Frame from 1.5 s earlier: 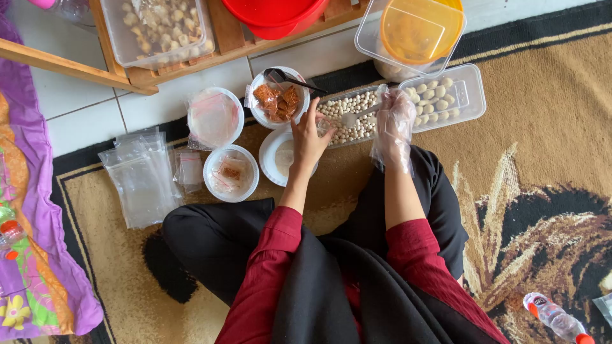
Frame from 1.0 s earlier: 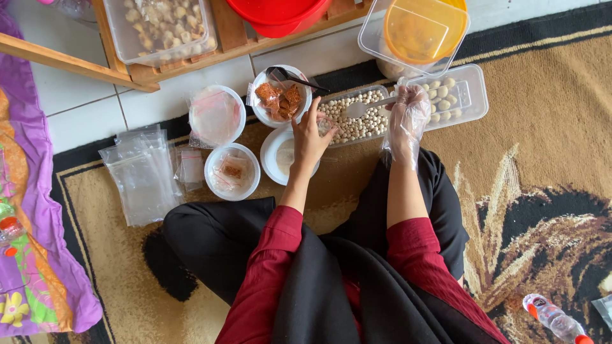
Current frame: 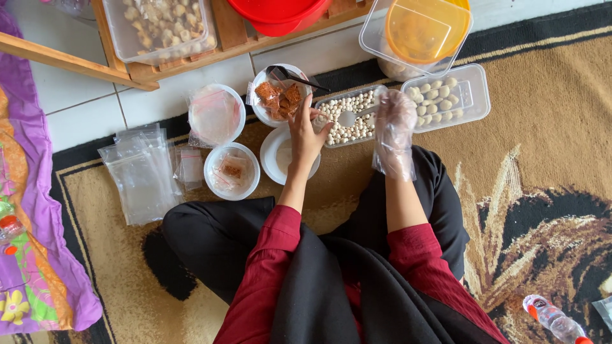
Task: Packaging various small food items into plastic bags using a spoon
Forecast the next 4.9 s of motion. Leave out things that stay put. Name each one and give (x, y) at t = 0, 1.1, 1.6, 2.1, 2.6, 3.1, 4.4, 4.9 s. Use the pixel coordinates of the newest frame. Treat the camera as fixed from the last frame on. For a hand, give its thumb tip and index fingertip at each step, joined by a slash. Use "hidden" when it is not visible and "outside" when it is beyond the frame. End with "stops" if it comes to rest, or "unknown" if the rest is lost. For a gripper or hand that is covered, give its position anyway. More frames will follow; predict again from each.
white plastic spoon: (363, 113) (374, 107) (386, 108) (378, 104) (380, 117) (389, 115) (448, 149) (419, 104)
small plastic bag of white balls: (320, 119) (307, 121) (301, 126) (290, 140) (275, 158) (258, 183) (219, 235) (222, 231)
clear rectangular lid: (415, 32) (415, 32) (415, 32) (415, 32) (415, 32) (415, 32) (415, 32) (351, 129)
left hand: (332, 123)/(309, 94) (320, 118)/(293, 92) (315, 122)/(284, 96) (306, 137)/(272, 112) (292, 153)/(255, 130) (273, 181)/(231, 163) (235, 232)/(185, 219) (238, 227)/(187, 213)
right hand: (382, 95)/(387, 100) (394, 86)/(390, 91) (403, 88)/(400, 95) (390, 90)/(385, 96) (405, 97)/(398, 103) (427, 98)/(427, 103) (397, 124)/(408, 120) (370, 159)/(347, 103)

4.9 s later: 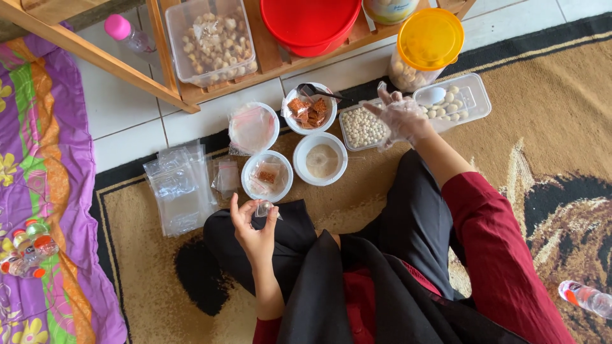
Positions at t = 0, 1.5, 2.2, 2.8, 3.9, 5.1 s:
white plastic spoon: (426, 97) (378, 136) stops
small plastic bag of white balls: (263, 211) (284, 234) (241, 302) outside outside (267, 259)
left hand: (277, 208)/(233, 195) (294, 214)/(285, 205) (256, 246)/(250, 235) (233, 274)/(226, 268) outside (287, 193)/(292, 202)
right hand: (387, 152)/(363, 105) (312, 198)/(307, 197) (282, 232)/(270, 221) (250, 281)/(251, 261) outside (310, 174)/(318, 185)

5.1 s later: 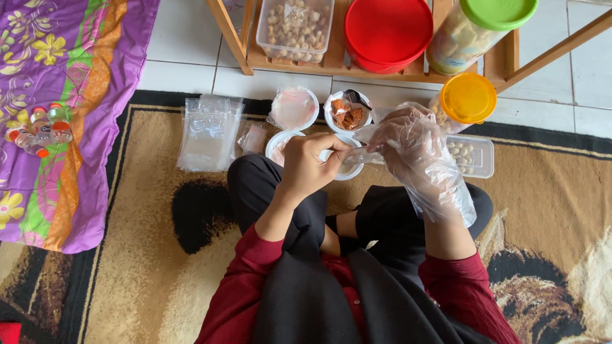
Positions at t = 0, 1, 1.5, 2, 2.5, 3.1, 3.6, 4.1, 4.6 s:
white plastic spoon: (397, 157) (397, 157) (397, 157) (397, 157) (397, 157) (397, 157) (397, 157) (397, 157) (413, 157)
small plastic bag of white balls: (361, 156) (289, 151) stops
clear zip bag for golden snacks: hidden hidden hidden (291, 102) (290, 96) (331, 117) (348, 105) (351, 115) (333, 122)
left hand: (346, 147)/(348, 154) (283, 141)/(285, 138) (285, 135)/(286, 135) (292, 125)/(290, 115) (287, 105)/(283, 105) (324, 110)/(326, 110) (350, 118)/(332, 80) (356, 130)/(347, 89) (321, 90)/(338, 86)
right hand: (371, 139)/(374, 148) (391, 120)/(395, 126) (385, 121)/(387, 127) (382, 129)/(383, 130) (385, 129)/(384, 130) (362, 110)/(355, 107) (356, 114)/(367, 102) (362, 121)/(364, 110) (383, 148)/(383, 150)

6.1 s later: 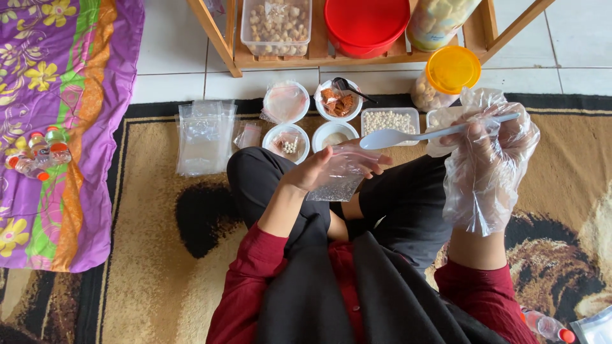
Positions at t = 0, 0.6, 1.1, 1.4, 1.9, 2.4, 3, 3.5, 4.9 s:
white plastic spoon: (430, 135) (478, 232) (479, 253) (445, 242) (370, 133) (303, 9) (327, 7) outside outside
clear zip bag for golden snacks: (342, 174) (359, 217) (361, 221) (367, 207) (350, 167) (325, 130) (290, 93) (288, 97) (283, 95)
clear square lid with label residue: (276, 18) (276, 18) (276, 18) (276, 18) (276, 18) (276, 18) (276, 18) (278, 3) outside
left hand: (329, 150)/(381, 164) (351, 200)/(410, 206) (358, 200)/(416, 183) (370, 178)/(411, 166) (350, 128)/(379, 123) (327, 104)/(351, 81) (301, 99)/(285, 82) (297, 93)/(279, 77) (294, 87)/(277, 73)
right hand: (473, 122)/(481, 126) (498, 178)/(508, 179) (484, 183)/(486, 180) (420, 170)/(427, 165) (367, 125)/(369, 118) (330, 65)/(338, 59) (305, 39)/(303, 37) (308, 21)/(309, 22) outside

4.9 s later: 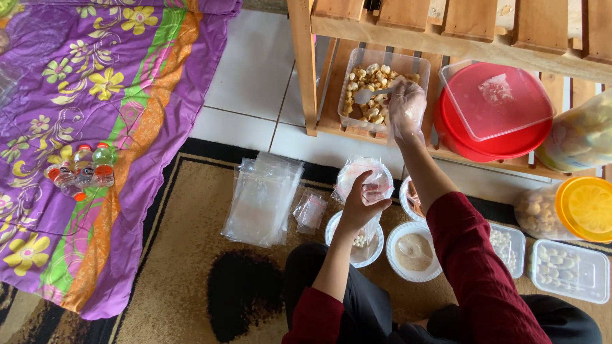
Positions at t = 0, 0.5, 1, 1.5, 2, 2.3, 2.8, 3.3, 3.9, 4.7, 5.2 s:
white plastic spoon: (377, 94) (377, 100) (370, 99) (370, 100) (376, 97) (391, 115) (407, 181) (388, 215) (369, 106) (376, 104) (410, 151)
clear zip bag for golden snacks: (371, 203) (370, 205) (369, 206) (369, 205) (371, 206) (378, 218) (376, 227) (373, 231) (374, 220) (370, 217) (375, 220)
left hand: (390, 203)/(368, 171) (391, 203)/(369, 172) (389, 204)/(368, 173) (390, 203)/(369, 171) (388, 204)/(369, 172) (377, 200)/(384, 175) (359, 188)/(393, 190) (381, 200)/(393, 193) (374, 181)/(387, 176) (362, 183)/(380, 169) (366, 187)/(391, 176)
right hand: (403, 81)/(389, 91) (402, 83)/(391, 93) (394, 85)/(382, 95) (387, 90)/(378, 95) (406, 88)/(401, 94) (426, 97)/(418, 105) (428, 150)/(422, 164) (391, 188)/(386, 194) (384, 93)/(379, 103) (400, 92)/(396, 94) (428, 128)/(428, 134)

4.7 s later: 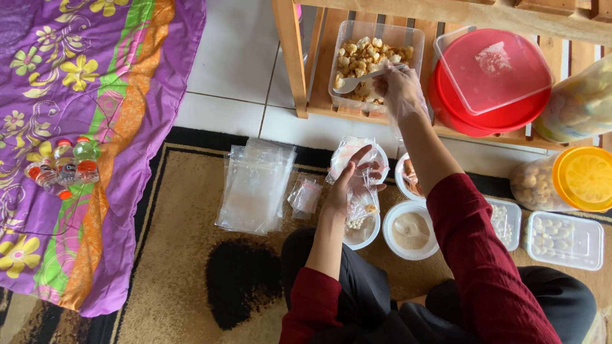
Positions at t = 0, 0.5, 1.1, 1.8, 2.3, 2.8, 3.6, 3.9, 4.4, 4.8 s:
white plastic spoon: (363, 78) (399, 125) (383, 177) (377, 177) (373, 181) (375, 74) (355, 80) (354, 79) (365, 71) (391, 101)
clear zip bag for golden snacks: (361, 196) (366, 199) (369, 206) (370, 202) (370, 203) (363, 196) (363, 196) (363, 194) (362, 195) (364, 199)
left hand: (350, 162)/(370, 146) (356, 165)/(381, 153) (357, 177)/(380, 165) (370, 176)/(382, 160) (368, 176)/(382, 165) (351, 166)/(372, 147) (353, 166)/(371, 148) (354, 167)/(372, 147) (350, 166)/(367, 146) (354, 169)/(379, 150)
right hand: (388, 64)/(384, 66) (417, 100)/(417, 106) (391, 163)/(387, 163) (377, 156)/(382, 155) (367, 162)/(379, 167) (396, 64)/(390, 50) (367, 66)/(359, 78) (370, 77)/(358, 80) (377, 69)/(374, 67) (403, 89)/(409, 84)

